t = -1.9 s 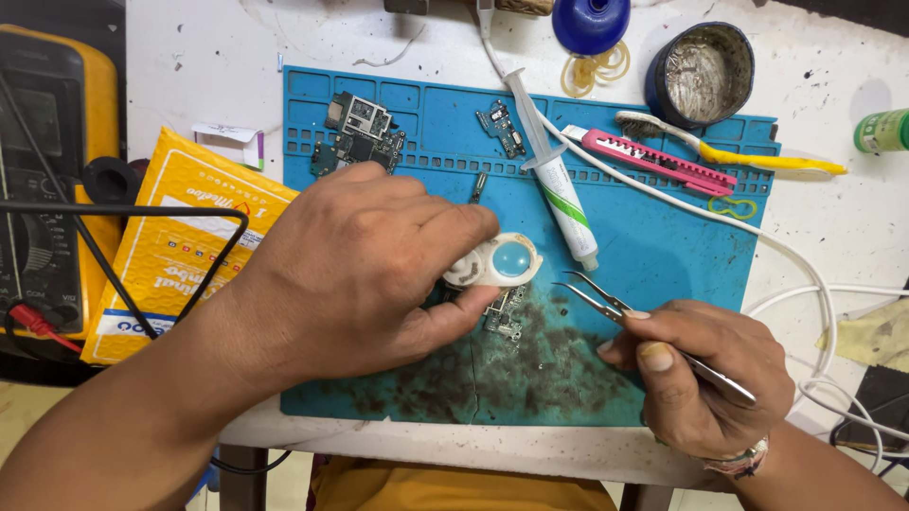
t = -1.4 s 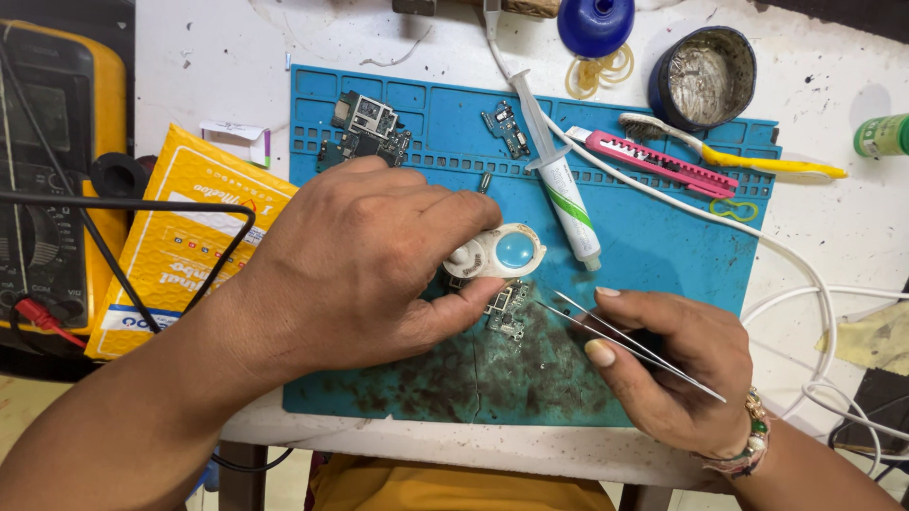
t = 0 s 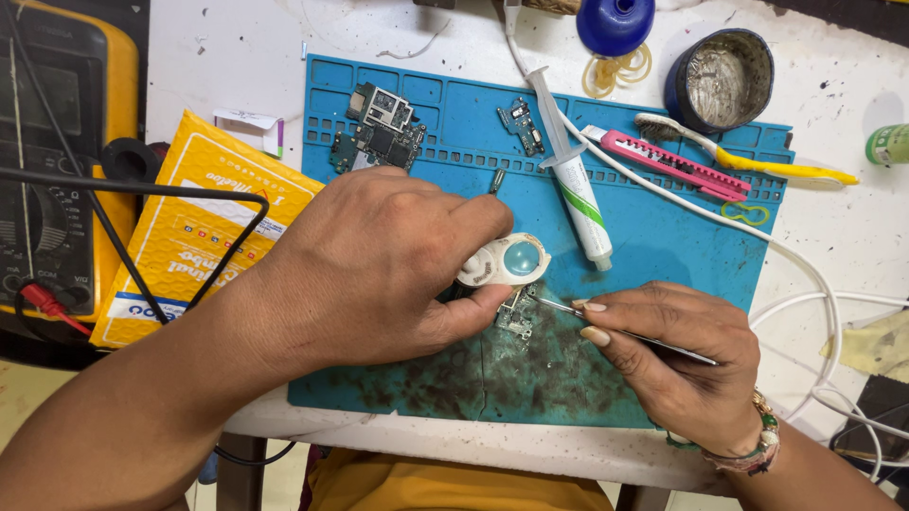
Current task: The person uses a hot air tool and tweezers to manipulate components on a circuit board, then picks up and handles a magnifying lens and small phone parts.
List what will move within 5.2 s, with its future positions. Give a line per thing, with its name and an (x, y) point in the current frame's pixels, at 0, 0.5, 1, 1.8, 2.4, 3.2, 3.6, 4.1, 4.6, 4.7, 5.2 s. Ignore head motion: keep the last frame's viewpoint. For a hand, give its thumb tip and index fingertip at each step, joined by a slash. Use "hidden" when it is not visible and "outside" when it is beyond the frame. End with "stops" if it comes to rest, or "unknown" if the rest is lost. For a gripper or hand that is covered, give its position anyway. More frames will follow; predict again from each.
white magnifying loupe: (504, 261) (504, 262) (503, 261) (509, 257) (503, 189) stops
left hand: (502, 293)/(488, 241) (501, 296)/(484, 245) (501, 295)/(484, 244) (500, 290)/(490, 234) (471, 341)/(485, 270) (467, 331)/(478, 284) (464, 325)/(477, 285) stops

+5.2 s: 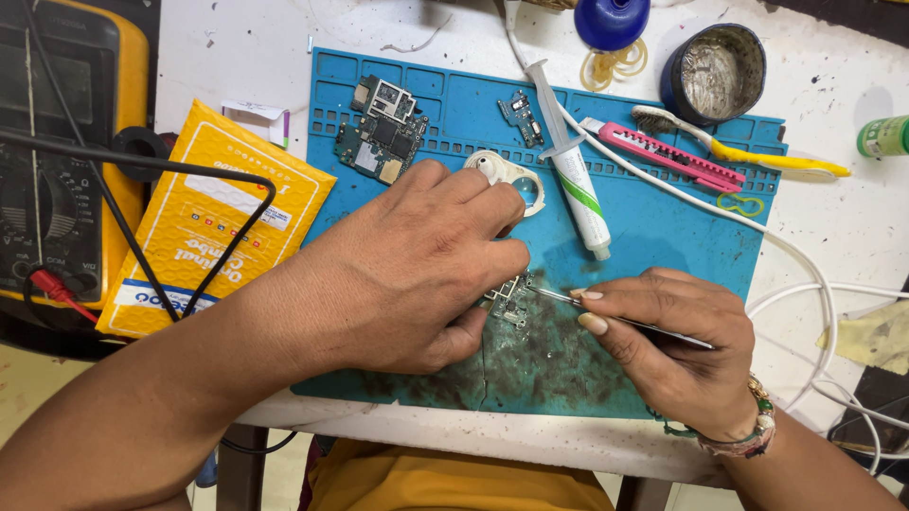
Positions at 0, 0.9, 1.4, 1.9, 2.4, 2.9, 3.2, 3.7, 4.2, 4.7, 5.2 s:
curved metal tweezers: (623, 317) (627, 319) (630, 319) (679, 270) (642, 299) (648, 297) (624, 313) (623, 311) (631, 308) (631, 274) (627, 288)
white magnifying loupe: (507, 183) (507, 183) (507, 183) (549, 173) (603, 200) stops
green phone circuit board with metal shield frames: (503, 292) (504, 292) (504, 291) (507, 284) (498, 257) (506, 246) (507, 243) (511, 241) (510, 241) (519, 253) (519, 260)
flux syringe with white and green label: (568, 160) (568, 160) (568, 160) (568, 160) (601, 149) (628, 138) stops
left hand: (470, 316)/(476, 278) (471, 314)/(475, 278) (472, 314)/(477, 279) (473, 301)/(497, 259) (478, 306)/(487, 218) (470, 310)/(476, 213) (471, 308)/(483, 213) (472, 309)/(490, 203) (474, 306)/(495, 198) (487, 313)/(523, 204) (283, 272)/(212, 187)
right hand: (590, 322)/(589, 296) (593, 318)/(591, 297) (597, 315)/(594, 297) (650, 271)/(657, 240) (613, 303)/(612, 275) (611, 291)/(617, 273) (591, 314)/(593, 286) (588, 315)/(592, 284) (597, 308)/(596, 283) (615, 283)/(603, 248) (609, 294)/(595, 257)

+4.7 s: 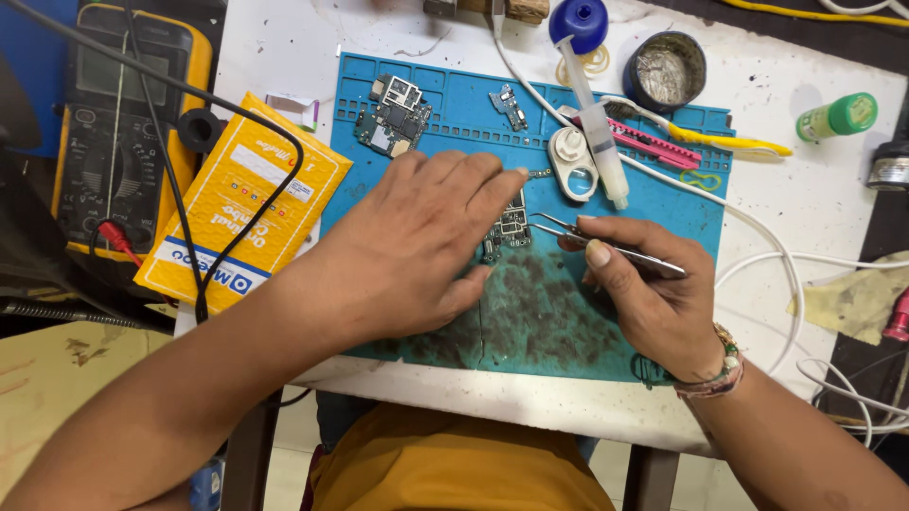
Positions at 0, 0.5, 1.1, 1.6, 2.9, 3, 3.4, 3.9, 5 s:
curved metal tweezers: (608, 247) (604, 258) (605, 259) (616, 251) (612, 269) (612, 268) (608, 270) (604, 271) (613, 273)
yellow padded packet: (244, 207) (245, 193) (250, 283) (216, 257) stops
left hand: (483, 277)/(510, 176) (312, 232)/(264, 156) (320, 280)/(282, 264) (584, 147)/(554, 153) (477, 276)/(499, 187) stops
right hand: (594, 255)/(582, 227) (589, 263)/(575, 233) (589, 266)/(577, 236) (604, 257)/(594, 228) (577, 270)/(576, 252) (576, 272)/(575, 254) (571, 274)/(573, 255) (568, 276)/(570, 256) (578, 276)/(579, 260)

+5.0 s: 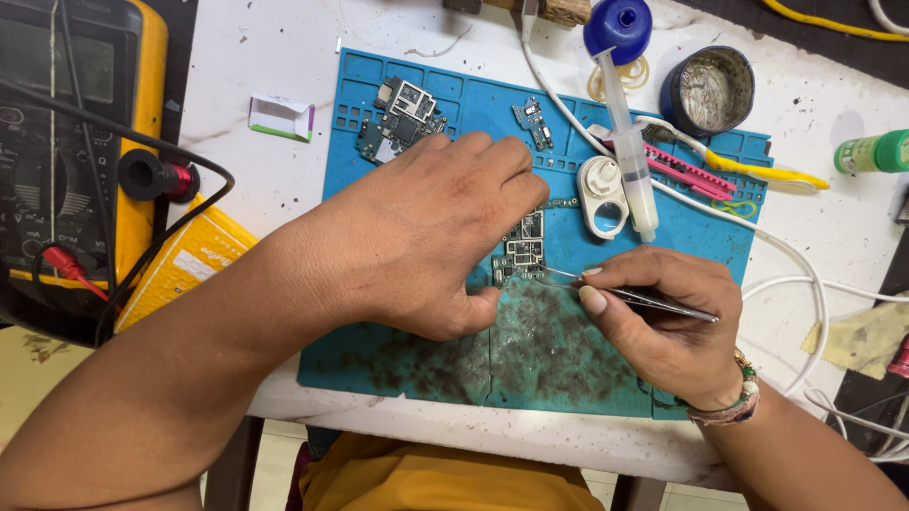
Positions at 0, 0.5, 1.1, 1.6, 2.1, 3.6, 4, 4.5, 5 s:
green phone circuit board with metal shield frames: (524, 243) (524, 243) (524, 244) (523, 243) (523, 242) (544, 244) (527, 251) (536, 243) (532, 240)
left hand: (484, 296)/(521, 203) (483, 295)/(522, 204) (484, 296)/(520, 202) (483, 297)/(520, 204) (485, 298)/(522, 204) (504, 290)/(542, 195) (481, 284)/(511, 190) (507, 290)/(540, 196) (502, 281)/(526, 207)
right hand: (592, 295)/(595, 279) (590, 295)/(592, 281) (590, 297)/(591, 282) (588, 298)/(591, 281) (587, 296)/(590, 279) (594, 287)/(594, 273) (615, 322)/(611, 306) (592, 286)/(591, 264) (590, 297)/(588, 280)

